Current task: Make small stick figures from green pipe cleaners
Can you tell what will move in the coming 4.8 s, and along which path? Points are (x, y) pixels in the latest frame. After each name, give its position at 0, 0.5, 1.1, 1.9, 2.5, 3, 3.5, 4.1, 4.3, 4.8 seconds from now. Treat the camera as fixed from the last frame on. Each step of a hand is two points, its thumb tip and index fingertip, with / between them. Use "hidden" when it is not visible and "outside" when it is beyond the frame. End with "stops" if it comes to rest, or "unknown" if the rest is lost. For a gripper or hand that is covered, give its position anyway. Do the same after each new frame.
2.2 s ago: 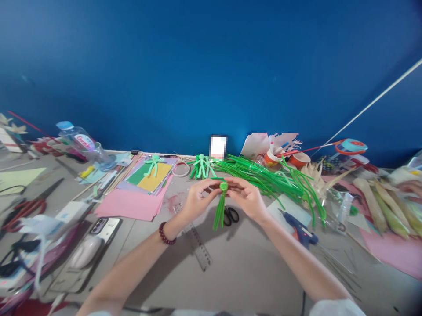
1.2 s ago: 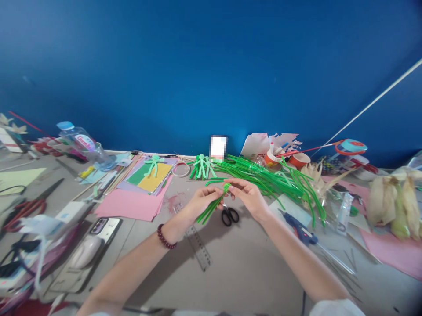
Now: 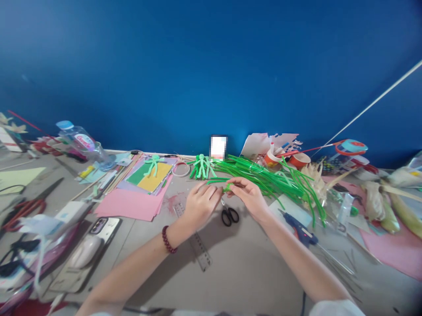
green pipe cleaner figure with round head and loose strands: (224, 190) (224, 190) (226, 192) (228, 190) (222, 192) (217, 191) (217, 191) (212, 195) (211, 193) (206, 199)
left hand: (218, 195)/(224, 191) (216, 196)/(223, 191) (217, 197)/(223, 197) (219, 196)/(224, 192) (221, 193)/(225, 193) (219, 193)/(222, 190) (222, 194)/(222, 194) (217, 189)/(217, 190) (215, 190)/(216, 186) (211, 192)/(212, 191)
right hand: (229, 185)/(228, 183) (228, 189)/(227, 186) (229, 196)/(226, 193) (228, 191)/(230, 186) (228, 194)/(226, 189) (232, 197)/(227, 185) unknown

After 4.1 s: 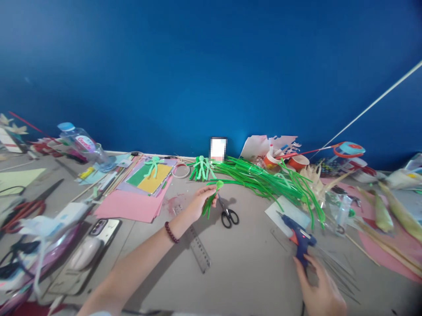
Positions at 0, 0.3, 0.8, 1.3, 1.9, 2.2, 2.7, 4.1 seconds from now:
green pipe cleaner figure with round head and loose strands: (212, 197) (211, 196) (206, 202) (204, 206) (209, 206) stops
left hand: (217, 191)/(217, 192) (215, 192)/(216, 188) (211, 194)/(212, 193) (207, 207)/(208, 206) (208, 195)/(211, 195) (192, 184)/(194, 184) (195, 188)/(196, 185) (184, 167)/(177, 156)
right hand: (297, 263)/(305, 254) (298, 258)/(309, 252) (293, 240)/(302, 257) (293, 241)/(305, 263) (275, 233)/(280, 244) (256, 234)/(258, 243) (224, 202)/(225, 205) (212, 165)/(211, 167)

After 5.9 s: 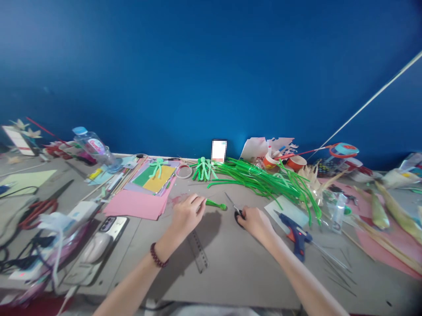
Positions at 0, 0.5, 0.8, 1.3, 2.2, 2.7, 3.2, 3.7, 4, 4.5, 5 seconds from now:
black-handled scissors: (237, 211) (243, 221) (236, 222) (239, 220) (234, 211) (230, 209) (228, 211) (239, 211) (237, 211) (234, 212) (253, 205)
left hand: (203, 201)/(204, 204) (208, 209)/(210, 210) (225, 219)/(221, 222) (233, 226)/(229, 233) (225, 209)/(224, 208) (225, 210)/(226, 216) (223, 208)/(224, 212) (218, 202)/(219, 206) (217, 203)/(220, 207) (218, 205)/(220, 207) (211, 197)/(212, 201)
right hand: (241, 217)/(244, 220) (241, 223)/(241, 227) (227, 224)/(232, 227) (229, 223)/(239, 224) (231, 220)/(233, 213) (229, 218)/(232, 213) (227, 221)/(232, 215) (235, 217)/(239, 213) (233, 218)/(237, 215) (231, 217)/(235, 215) (247, 207)/(254, 207)

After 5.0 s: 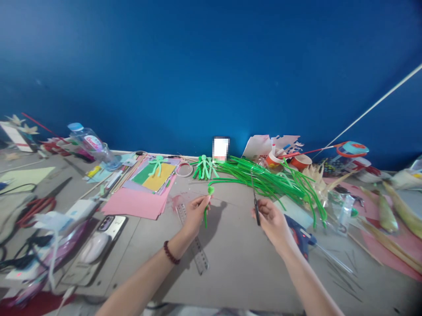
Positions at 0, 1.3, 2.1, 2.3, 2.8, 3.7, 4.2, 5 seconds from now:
green pipe cleaner figure with round head and loose strands: (208, 203) (210, 209) (208, 209) (206, 209) (210, 213) (197, 203) (209, 212) (209, 212)
black-handled scissors: (256, 206) (225, 227) (229, 226) (246, 219) (254, 211) (223, 231) (225, 225) (225, 225)
left hand: (212, 197)/(213, 201) (214, 200)/(214, 203) (211, 200)/(212, 203) (209, 198)/(209, 201) (217, 204)/(217, 208) (198, 193)/(198, 199) (212, 202)/(214, 206) (213, 202)/(215, 206)
right hand: (250, 209)/(256, 208) (220, 223)/(219, 236) (224, 225)/(223, 230) (240, 221)/(238, 219) (248, 212)/(246, 212) (220, 230)/(223, 240) (222, 223)/(224, 234) (221, 224)/(224, 234)

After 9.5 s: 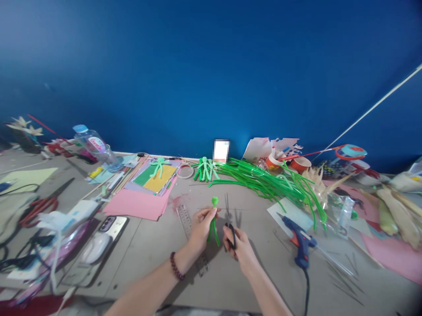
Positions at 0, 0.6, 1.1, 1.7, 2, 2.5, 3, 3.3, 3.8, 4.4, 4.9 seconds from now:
black-handled scissors: (229, 228) (230, 228) (230, 228) (232, 229) (231, 228) (240, 222) (235, 222) stops
right hand: (223, 224)/(227, 239) (224, 224)/(227, 240) (223, 224)/(228, 239) (222, 226)/(230, 241) (223, 226)/(228, 241) (240, 230)/(245, 238) (238, 227)/(240, 229) (233, 215)/(230, 214) (226, 208)/(226, 211) (232, 200)/(230, 201) (232, 203)/(230, 202)

